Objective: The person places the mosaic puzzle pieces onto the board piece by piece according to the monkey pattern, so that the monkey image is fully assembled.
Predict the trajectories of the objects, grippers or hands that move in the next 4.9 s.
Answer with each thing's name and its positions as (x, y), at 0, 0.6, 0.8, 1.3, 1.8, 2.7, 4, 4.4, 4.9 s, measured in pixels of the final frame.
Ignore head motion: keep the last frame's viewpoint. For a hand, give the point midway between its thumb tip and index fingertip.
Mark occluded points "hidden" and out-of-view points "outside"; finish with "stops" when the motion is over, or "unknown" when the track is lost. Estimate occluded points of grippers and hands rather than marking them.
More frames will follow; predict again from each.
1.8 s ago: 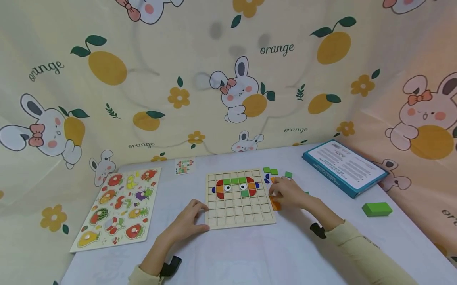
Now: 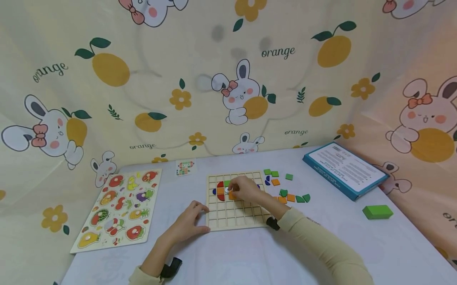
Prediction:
orange square tile: (232, 196) (229, 197) (229, 196) (228, 198) (229, 198) (229, 198) (229, 196) (246, 198) (292, 198)
right hand: (234, 193) (232, 195) (232, 196) (232, 198) (238, 196) (288, 194) (233, 197) (249, 196) (294, 203)

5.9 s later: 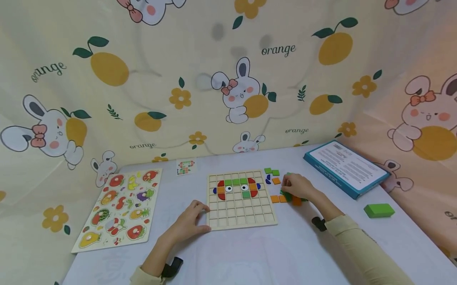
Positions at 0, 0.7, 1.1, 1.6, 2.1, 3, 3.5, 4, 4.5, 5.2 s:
orange square tile: (296, 201) (296, 201) (296, 201) (296, 201) (296, 201) (296, 201) (296, 201) (263, 200) (230, 202) (230, 205)
light green square tile: (276, 172) (275, 172) (250, 181) (230, 197) stops
right hand: (286, 187) (280, 171) (255, 176) (233, 194) (232, 196) (259, 192) (300, 201) (267, 198) (234, 199) (232, 203)

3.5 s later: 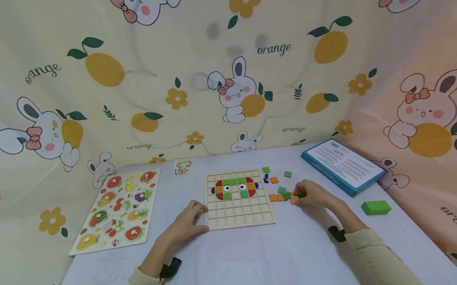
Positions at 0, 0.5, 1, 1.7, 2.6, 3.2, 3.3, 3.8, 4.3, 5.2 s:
orange square tile: (294, 199) (261, 199) (229, 201) stops
green quarter-circle tile: (286, 196) (286, 196) (286, 196) (286, 196) (286, 196) (284, 194) (276, 194) (235, 194) (219, 201) (221, 205)
right hand: (298, 199) (265, 197) (232, 198) (231, 203) (274, 187) (285, 198) (280, 196) (238, 192) (222, 201) (227, 203)

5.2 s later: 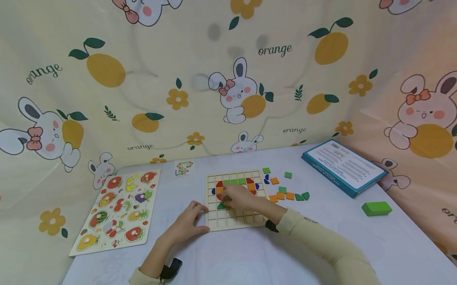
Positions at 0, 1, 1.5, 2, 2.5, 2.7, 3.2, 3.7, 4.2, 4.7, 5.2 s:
orange square tile: (273, 198) (274, 198) (265, 187) (236, 201) (237, 203) (237, 203) (243, 195) (239, 203) stops
right hand: (227, 204) (277, 198) (266, 189) (239, 199) (239, 201) (239, 199) (244, 194) (241, 201) (239, 202) (240, 204) (255, 190)

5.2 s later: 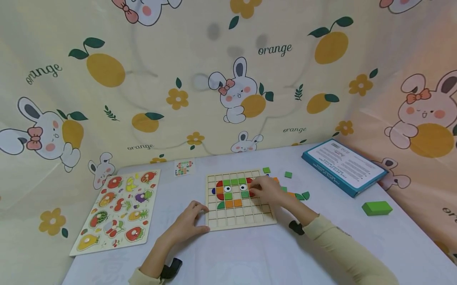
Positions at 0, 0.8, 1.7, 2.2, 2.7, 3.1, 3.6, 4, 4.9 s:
dark green square tile: (283, 189) (283, 189) (284, 191) (261, 193) (229, 212) stops
light green square tile: (266, 170) (266, 170) (266, 170) (266, 170) (266, 170) (266, 170) (266, 170) (266, 170) (248, 174)
right hand: (255, 190) (288, 189) (288, 190) (265, 190) (232, 209) (233, 211) (256, 175) (269, 169) (252, 172)

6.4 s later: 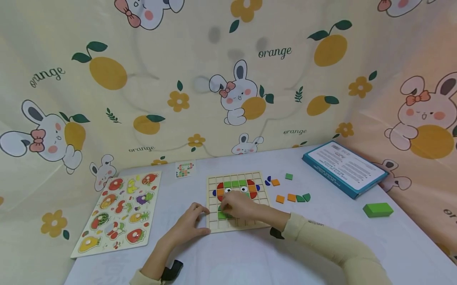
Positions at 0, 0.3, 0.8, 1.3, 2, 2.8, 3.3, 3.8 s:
orange square tile: (280, 199) (280, 198) (279, 198) (263, 199) (239, 213) stops
right hand: (227, 211) (249, 197) (281, 199) (266, 198) (241, 212) (280, 192) (304, 199) (301, 200)

